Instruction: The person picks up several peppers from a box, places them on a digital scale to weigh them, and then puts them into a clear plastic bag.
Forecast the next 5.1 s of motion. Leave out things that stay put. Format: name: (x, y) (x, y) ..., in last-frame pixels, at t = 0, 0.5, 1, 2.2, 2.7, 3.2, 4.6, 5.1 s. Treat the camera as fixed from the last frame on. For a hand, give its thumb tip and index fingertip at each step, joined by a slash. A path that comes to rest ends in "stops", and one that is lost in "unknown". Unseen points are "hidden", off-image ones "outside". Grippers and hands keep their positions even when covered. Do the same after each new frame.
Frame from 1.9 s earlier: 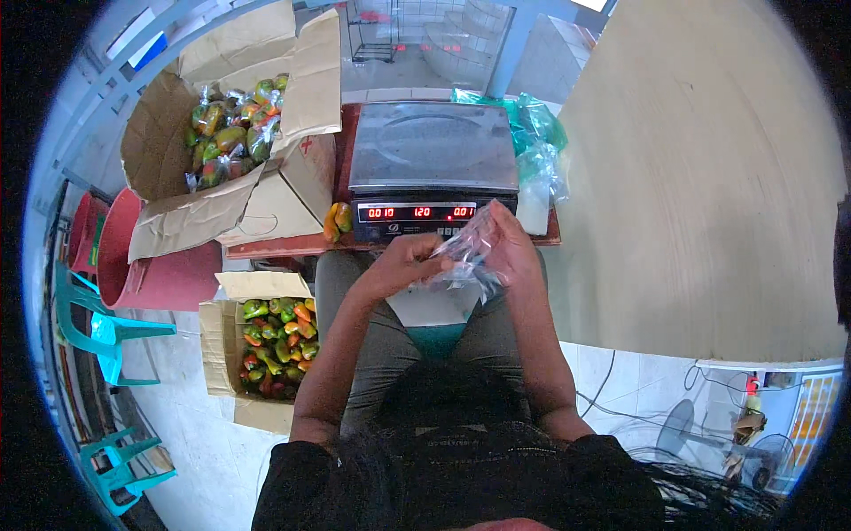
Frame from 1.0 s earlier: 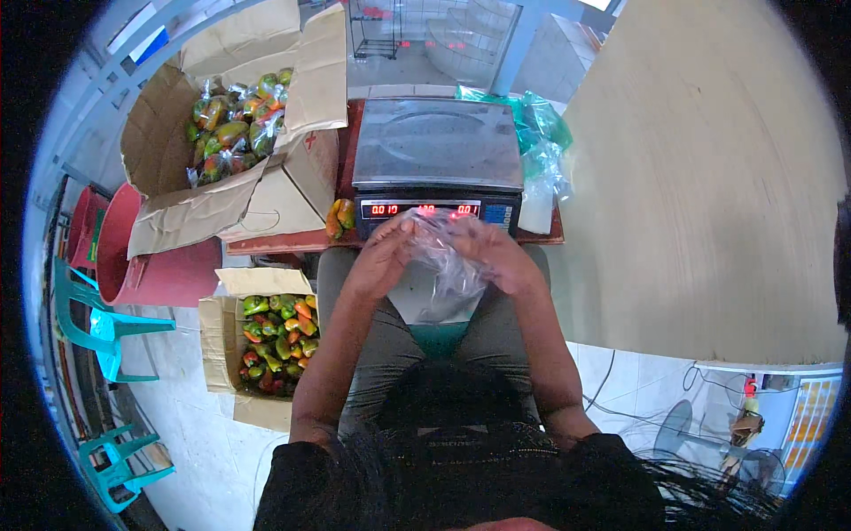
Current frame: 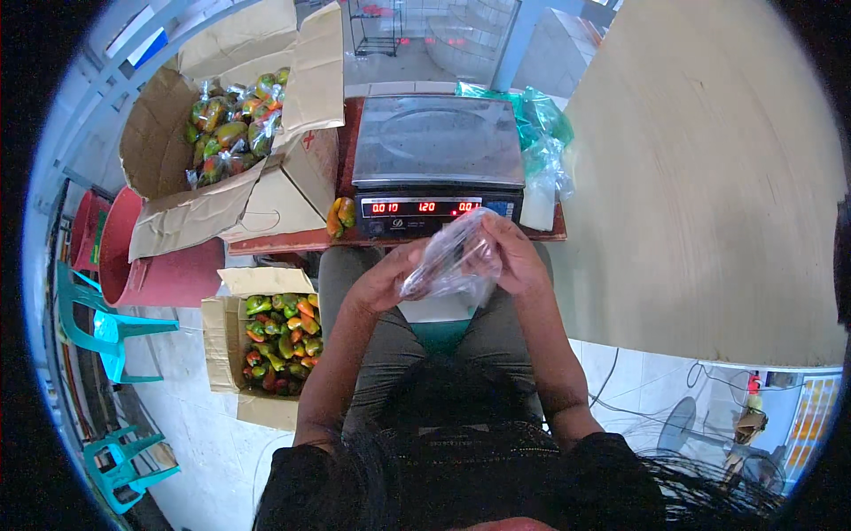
clear plastic bag: (455, 260) (438, 256) (441, 253) (395, 264) (413, 271) (437, 260) (445, 265) (432, 272)
small olive-yellow pepper: hidden hidden hidden hidden hidden hidden (429, 147) (471, 132)
pointed yellow-green pepper: hidden hidden hidden hidden hidden hidden (441, 153) (473, 149)
left hand: (417, 249)/(426, 259) (392, 225)/(401, 237) (416, 277)/(408, 263) (377, 276)/(376, 260) (283, 343)/(259, 349) (286, 355)/(255, 367) (434, 166)/(434, 124) (471, 153)/(466, 105)
right hand: (489, 214)/(475, 226) (474, 267)/(475, 275) (468, 276)/(471, 261) (412, 292)/(406, 280) (435, 295)/(429, 284) (458, 290)/(451, 276) (463, 296)/(461, 287) (451, 304)/(448, 291)

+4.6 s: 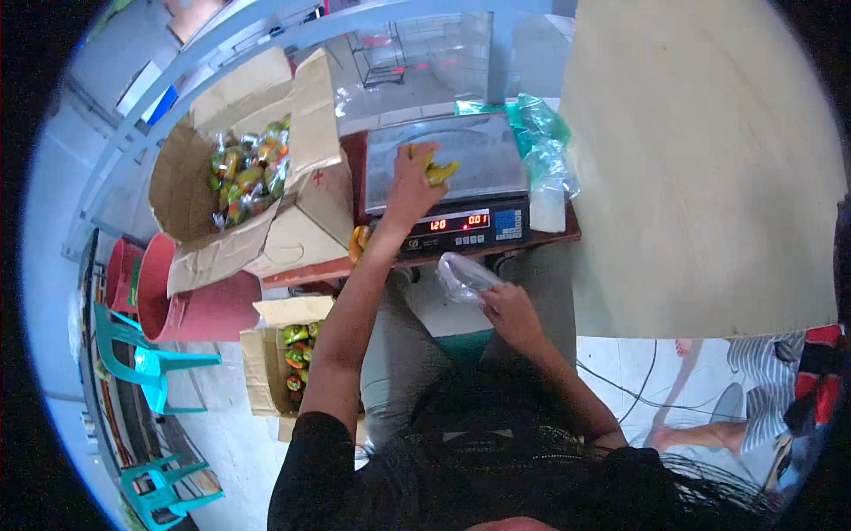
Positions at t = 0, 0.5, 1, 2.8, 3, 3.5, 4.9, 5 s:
clear plastic bag: (465, 279) (453, 286) (449, 286) (431, 294) (416, 297) (428, 292) stops
red-orange pepper: (418, 153) hidden hidden (455, 142) stops
small olive-yellow pepper: (431, 169) (474, 148) stops
pointed yellow-green pepper: (444, 173) (481, 164) stops
long green pepper: hidden hidden hidden hidden hidden hidden (335, 303) (349, 255)
small bright green pepper: hidden hidden hidden hidden hidden hidden (316, 311) (329, 264)
left hand: (443, 186)/(436, 147) (480, 168)/(468, 124) (486, 166)/(470, 122) (361, 375)/(336, 370) (337, 364)/(319, 360) (301, 340)/(285, 330) (327, 316)/(322, 303) (343, 272)/(338, 256)
right hand: (486, 307)/(483, 298) (475, 315)/(471, 303) (472, 314)/(468, 304) (459, 316)/(457, 305) (443, 318)/(441, 308) (448, 317)/(445, 306) (451, 318)/(445, 308) (455, 317)/(449, 306)

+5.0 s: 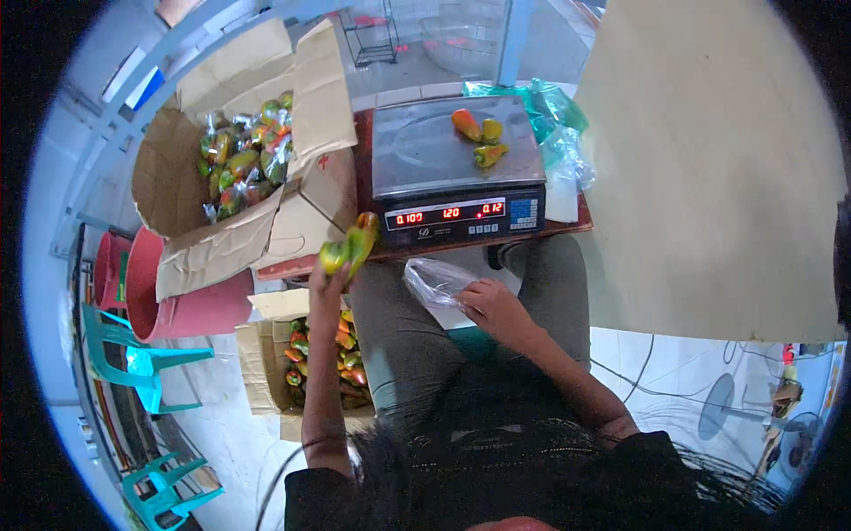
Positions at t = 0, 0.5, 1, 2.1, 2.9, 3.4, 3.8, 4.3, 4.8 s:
clear plastic bag: (437, 283) (450, 269) (444, 269) (450, 274) (446, 279) (455, 284) stops
small olive-yellow pepper: (491, 130) (491, 130) (491, 130) (491, 130) (491, 130) (491, 130) (491, 130) (459, 133) (417, 138)
long green pepper: (358, 247) (458, 126) (449, 140) stops
small bright green pepper: (334, 256) (431, 130) (421, 140) (407, 129) (416, 133) stops
left hand: (348, 263)/(341, 246) (433, 141)/(425, 124) (424, 148)/(413, 136) (414, 135)/(394, 142) (433, 240)/(420, 230) (422, 178)/(420, 168) (466, 142)/(469, 125) (492, 134)/(486, 118) (424, 147)/(414, 123)
right hand: (468, 309)/(461, 297) (473, 300)/(469, 288) (469, 301)/(464, 288) (474, 304)/(469, 293) (468, 306)/(463, 297) (476, 312)/(473, 304) stops

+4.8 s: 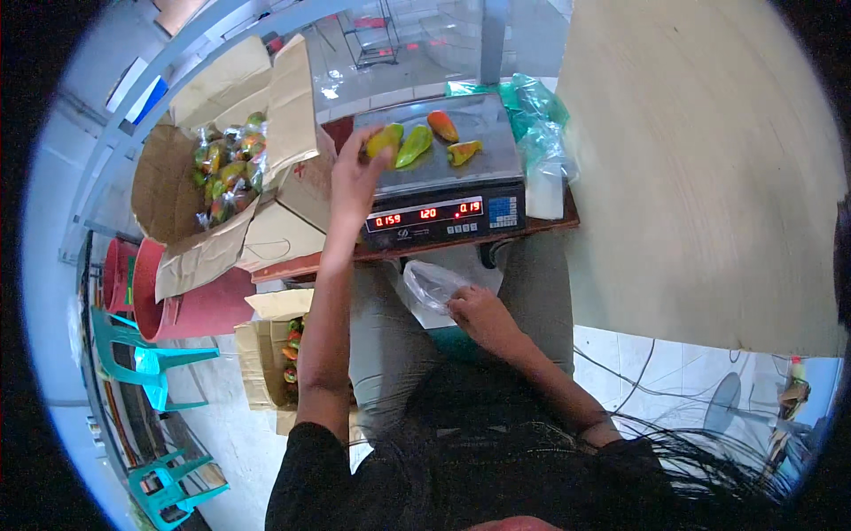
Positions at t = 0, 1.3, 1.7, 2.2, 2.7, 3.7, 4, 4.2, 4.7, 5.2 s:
clear plastic bag: (433, 285) (426, 298) (426, 297) (423, 299) (406, 310) (421, 305) (416, 307) (422, 304) (423, 293) (427, 287)
small olive-yellow pepper: (379, 145) (436, 161) (428, 160) stops
long green pepper: (414, 146) (414, 146) (414, 146) (380, 164) (307, 358) hidden hidden hidden hidden hidden
plump green and red pepper: hidden hidden hidden hidden hidden hidden hidden (343, 354) (370, 198) (409, 146)
left hand: (388, 152)/(379, 130) (442, 170)/(441, 145) (408, 163)/(398, 148) (378, 181)/(370, 174) (311, 359)/(314, 357) (359, 362)/(342, 350) (357, 360)/(342, 351) (349, 355)/(333, 349) (381, 209)/(359, 196) (414, 151)/(393, 138)
right hand: (453, 314)/(451, 309) (450, 322)/(445, 316) (451, 321)/(445, 315) (452, 324)/(446, 316) (438, 334)/(435, 324) (442, 334)/(440, 325) (440, 333)/(439, 327) (449, 330)/(446, 322) (450, 319)/(448, 312) (453, 315)/(449, 307)

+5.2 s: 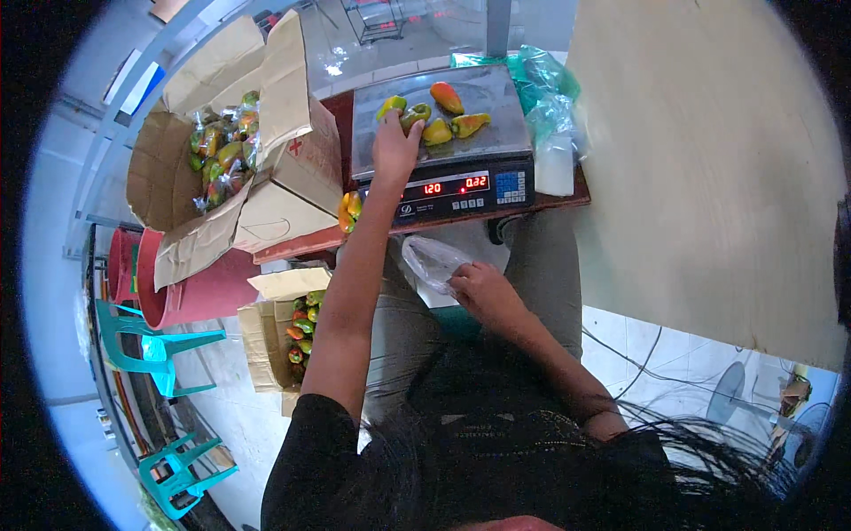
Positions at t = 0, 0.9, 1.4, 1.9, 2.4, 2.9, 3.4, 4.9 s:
clear plastic bag: (433, 263) (440, 274) (437, 276) (436, 277) (435, 277) (426, 279) (431, 276) (455, 276)
plump green and red pepper: (415, 118) (418, 127) (429, 119) (346, 247) hidden hidden hidden hidden
orange-yellow pepper: hidden hidden hidden hidden hidden hidden (397, 146) (420, 133)
left hand: (420, 123)/(398, 110) (427, 258)/(422, 238) (426, 132)/(429, 106) (359, 257)/(335, 242) (333, 330)/(324, 328) (328, 312)/(319, 308) (411, 158)/(392, 130) (428, 148)/(407, 122)
right hand: (460, 292)/(456, 284) (463, 298)/(459, 291) (465, 301)/(458, 291) (460, 302)/(458, 294) (454, 306)/(451, 297) (451, 305)/(448, 296) (456, 305)/(453, 297) (478, 305)/(469, 293)

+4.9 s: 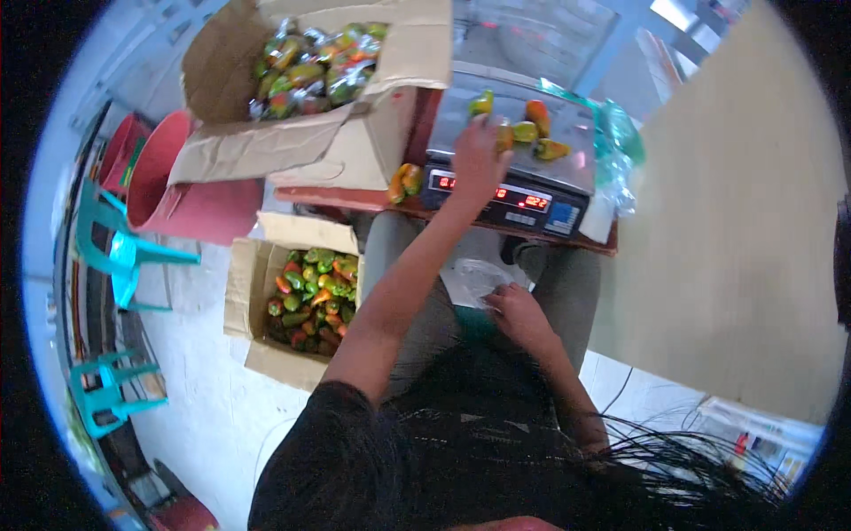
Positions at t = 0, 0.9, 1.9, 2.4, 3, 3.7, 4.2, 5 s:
dark brownish-green pepper: hidden hidden hidden hidden hidden hidden (333, 324) (490, 138)
left hand: (502, 154)/(496, 123) (342, 292)/(327, 275) (330, 281)/(328, 281) (340, 278)/(331, 269) (327, 260)/(338, 261) (344, 322)/(337, 315) (335, 339)/(325, 320) (493, 148)/(483, 124)
right hand: (493, 314)/(488, 301) (475, 309)/(471, 298) (480, 316)/(477, 308) (478, 318)/(477, 309) (476, 316)/(475, 306) (470, 317)/(469, 308) (471, 317)/(470, 305) (494, 308)/(489, 295)

